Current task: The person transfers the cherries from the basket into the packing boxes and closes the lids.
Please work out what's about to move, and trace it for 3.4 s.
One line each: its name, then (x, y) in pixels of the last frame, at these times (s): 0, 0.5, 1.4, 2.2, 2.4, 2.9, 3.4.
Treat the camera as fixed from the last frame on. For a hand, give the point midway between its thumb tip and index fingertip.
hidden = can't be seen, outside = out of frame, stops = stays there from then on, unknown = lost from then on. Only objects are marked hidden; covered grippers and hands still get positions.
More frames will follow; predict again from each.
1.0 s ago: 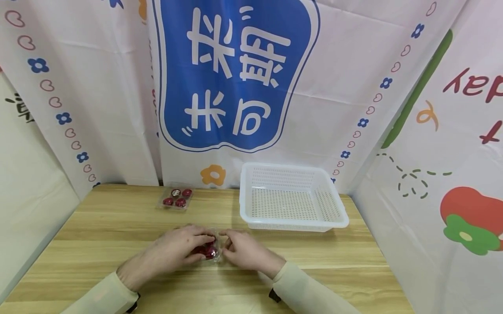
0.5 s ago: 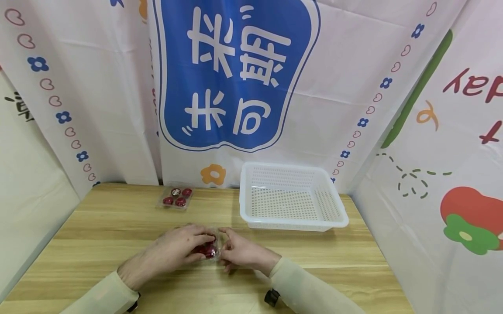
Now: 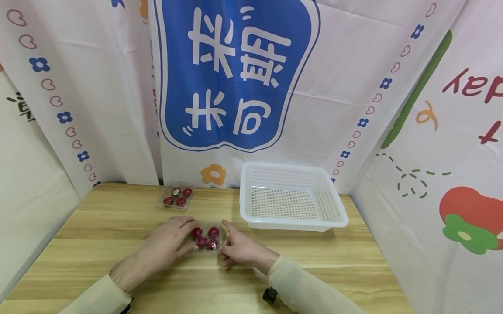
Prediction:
clear plastic box of cherries: (206, 239) (206, 233) (208, 230) (209, 227) (209, 228) (208, 228) (205, 223)
left hand: (193, 236) (183, 232) (185, 224) (188, 221) (185, 220) (182, 222) (179, 221)
right hand: (215, 234) (214, 230) (214, 229) (214, 229) (213, 228) (212, 227) (212, 224)

